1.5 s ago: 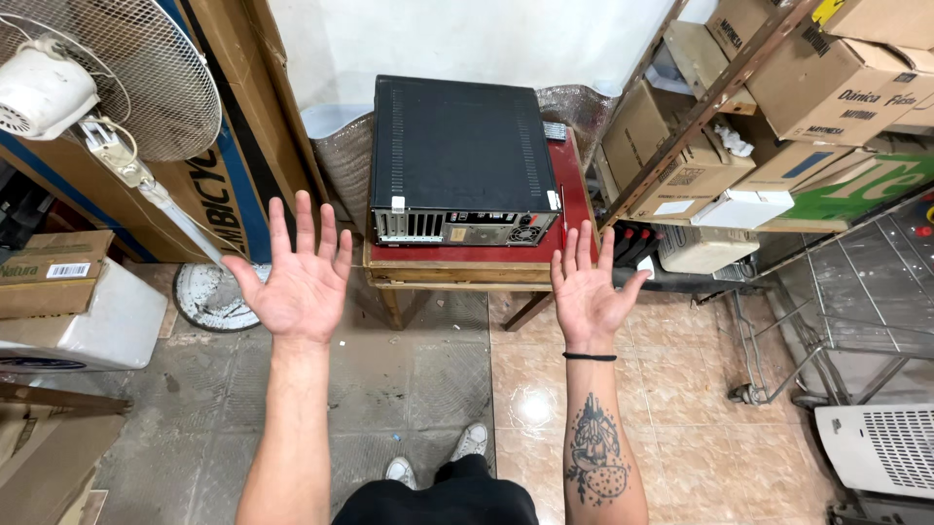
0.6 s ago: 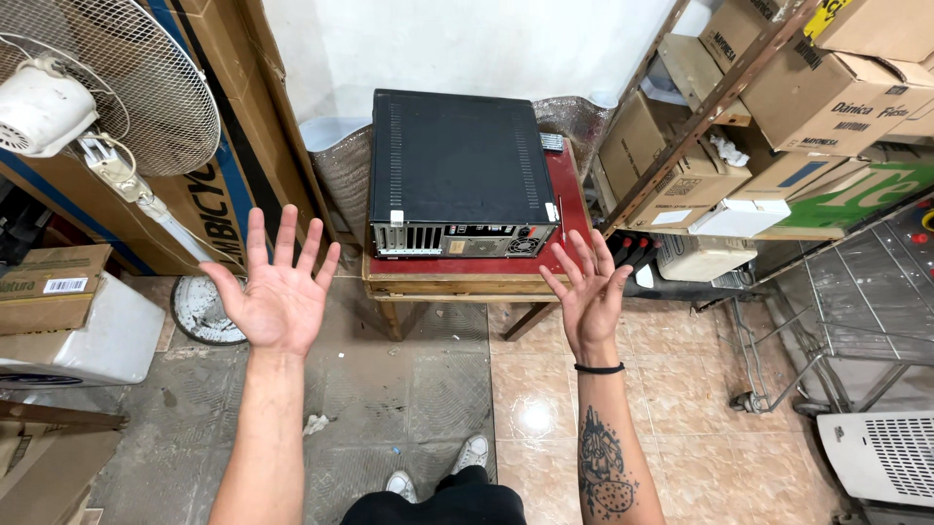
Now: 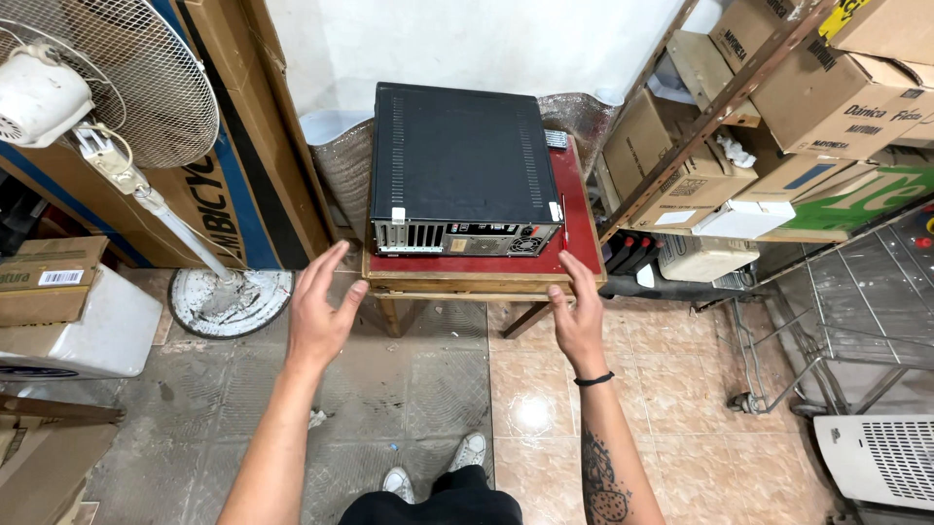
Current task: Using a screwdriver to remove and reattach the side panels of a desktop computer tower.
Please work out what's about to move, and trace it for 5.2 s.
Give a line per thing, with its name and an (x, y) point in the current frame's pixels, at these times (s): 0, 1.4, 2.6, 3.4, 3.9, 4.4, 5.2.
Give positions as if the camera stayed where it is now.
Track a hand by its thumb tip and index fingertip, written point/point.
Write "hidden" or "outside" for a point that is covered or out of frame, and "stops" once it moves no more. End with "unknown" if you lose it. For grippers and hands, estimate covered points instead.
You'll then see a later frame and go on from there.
red-handled screwdriver: (565, 226) (565, 226) (582, 258) (542, 270) stops
left hand: (367, 281)/(350, 244) (370, 402)/(365, 406) (530, 276)/(527, 259) (530, 265)/(529, 244) stops
right hand: (549, 284)/(558, 253) (563, 313)/(560, 313) (578, 301)/(567, 302) (538, 312)/(520, 309) stops

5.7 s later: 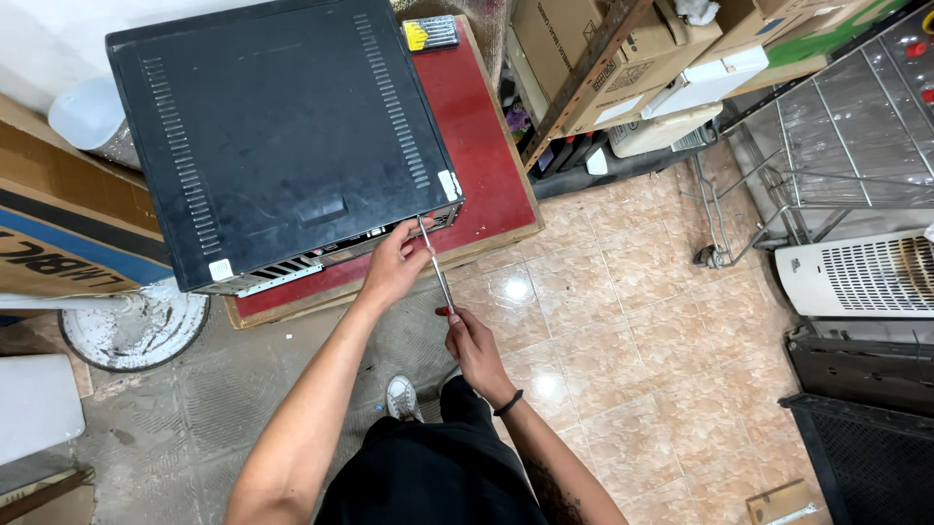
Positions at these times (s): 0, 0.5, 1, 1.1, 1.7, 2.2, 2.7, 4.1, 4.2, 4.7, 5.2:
left hand: (434, 252)/(434, 221) (434, 254)/(435, 221) (436, 244)/(433, 221) (436, 242)/(438, 229) (431, 240)/(436, 224) (434, 244)/(436, 227) (431, 244)/(434, 225) (428, 239)/(430, 222) (427, 238)/(431, 221) (425, 238)/(430, 221) (424, 225)/(428, 215)
right hand: (454, 316)/(433, 316) (455, 316)/(433, 316) (450, 314)/(437, 318) (450, 311)/(443, 317) (436, 323)/(447, 313) (438, 326)/(459, 315) (439, 326)/(458, 317) (442, 325)/(460, 312) (458, 319)/(435, 316) (452, 323)/(436, 314) (445, 320)/(449, 306)

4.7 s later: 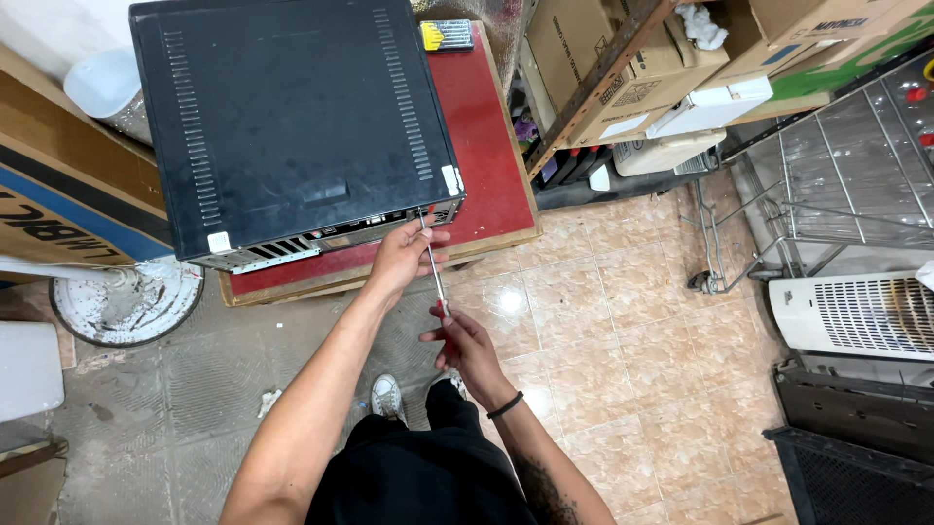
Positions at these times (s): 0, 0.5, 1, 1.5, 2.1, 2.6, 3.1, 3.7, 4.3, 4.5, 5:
red-handled screwdriver: (438, 280) (440, 276) (445, 282) (477, 314) (510, 272) (523, 206) (525, 202) (521, 201) (380, 309) (342, 338) (307, 349)
small metal screw: hidden (421, 207) (422, 215) (431, 232) (508, 139) outside outside hidden hidden hidden hidden
left hand: (427, 232)/(433, 217) (427, 219)/(432, 210) (421, 210)/(425, 210) (429, 236)/(433, 235) (501, 138)/(506, 140) outside outside (521, 18)/(530, 3) (349, 277)/(353, 248) (334, 295)/(335, 276) (287, 289)/(293, 265)
right hand: (446, 318)/(431, 308) (439, 314)/(445, 301) (448, 315)/(461, 308) (481, 342)/(481, 337) (506, 301)/(505, 306) (518, 230)/(519, 232) (521, 222)/(523, 225) (529, 237)/(518, 229) (390, 352)/(385, 334) (355, 373)/(344, 354) (320, 376)/(305, 348)

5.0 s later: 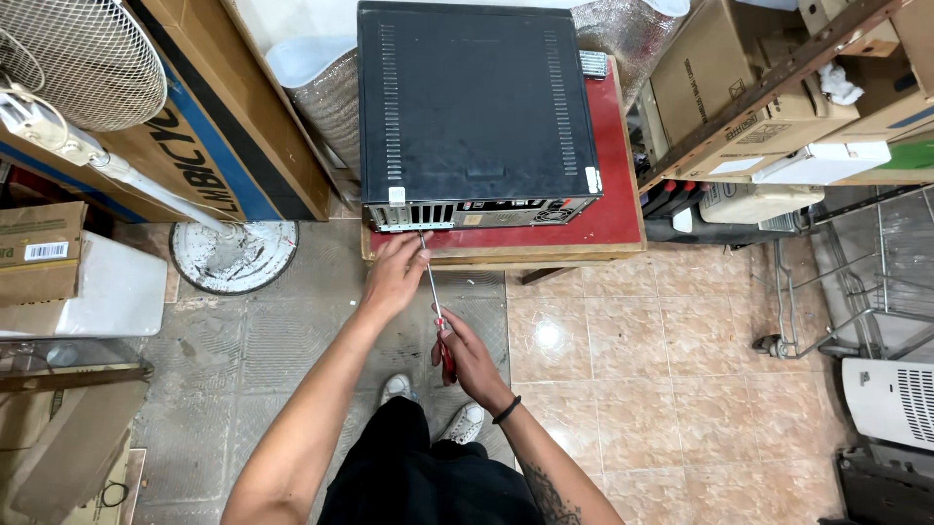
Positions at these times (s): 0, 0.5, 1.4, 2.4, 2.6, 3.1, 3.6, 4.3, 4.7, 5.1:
red-handled screwdriver: (436, 308) (421, 291) (424, 288) stops
left hand: (427, 253)/(432, 234) (419, 239)/(425, 221) stops
right hand: (445, 333)/(432, 307) (424, 316)/(418, 290) (427, 313)/(420, 286) (430, 306)/(408, 298) (405, 320)/(412, 309) (408, 326)/(422, 308) (410, 321)/(423, 313) (408, 318)/(425, 301) (410, 323)/(433, 309) (416, 326)/(431, 311)

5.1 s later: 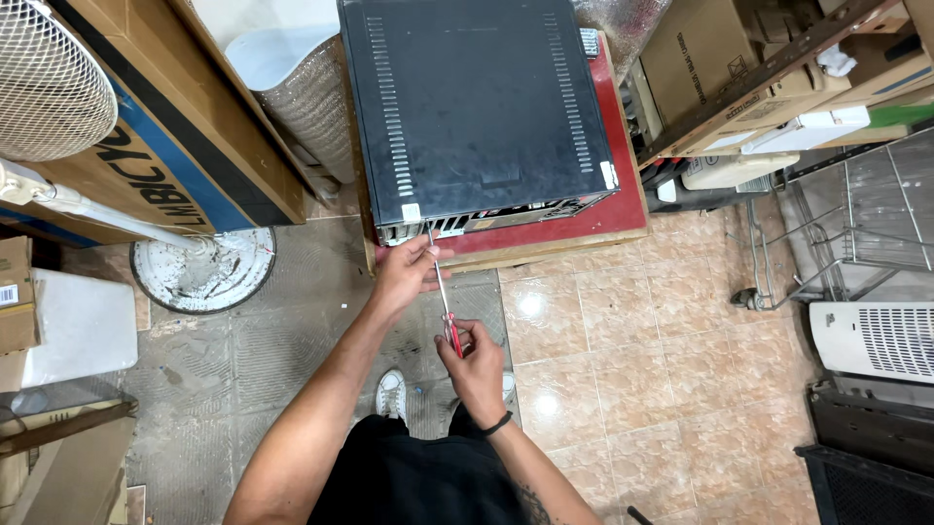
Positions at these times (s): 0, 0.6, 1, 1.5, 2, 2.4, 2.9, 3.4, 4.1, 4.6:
red-handled screwdriver: (444, 296) (444, 298) (444, 297) (442, 297) (446, 299) (457, 305) (524, 316) (642, 285) (674, 226) (663, 191)
small metal screw: hidden hidden hidden (427, 225) (428, 226) (437, 232) (495, 238) (617, 226) (763, 44) outside
left hand: (435, 249)/(438, 230) (433, 246)/(435, 229) (436, 243)/(436, 228) (434, 236)/(433, 227) (427, 224)/(436, 224) (434, 231)/(448, 233) (496, 245)/(496, 239) (618, 229)/(619, 229) (768, 42)/(762, 43) outside
right hand: (440, 341)/(453, 323) (437, 341)/(457, 331) (441, 342)/(451, 331) (439, 342)/(448, 329) (447, 333)/(453, 316) (471, 340)/(466, 332) (532, 353)/(530, 349) (644, 313)/(627, 311) (677, 247)/(659, 242) (662, 201)/(647, 201)

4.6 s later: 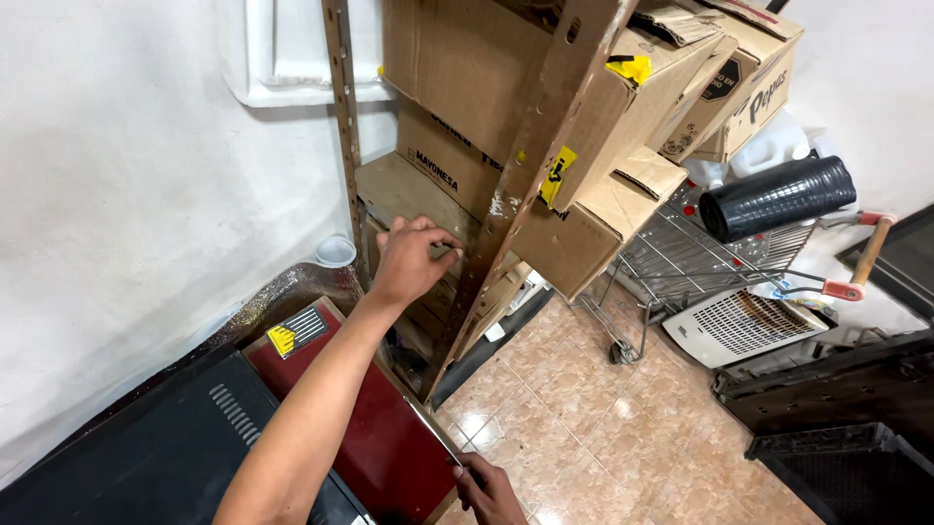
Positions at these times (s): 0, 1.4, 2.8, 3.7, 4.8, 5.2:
red-handled screwdriver: (451, 451) (412, 452) (404, 457) stops
black computer tower: (153, 467) (153, 467) outside outside stops
black vented side panel: (150, 464) (150, 464) outside outside outside outside
left hand: (462, 255)/(462, 248) outside outside outside outside outside
right hand: (455, 466)/(444, 466) (425, 487)/(426, 465) outside/(332, 488) outside outside outside

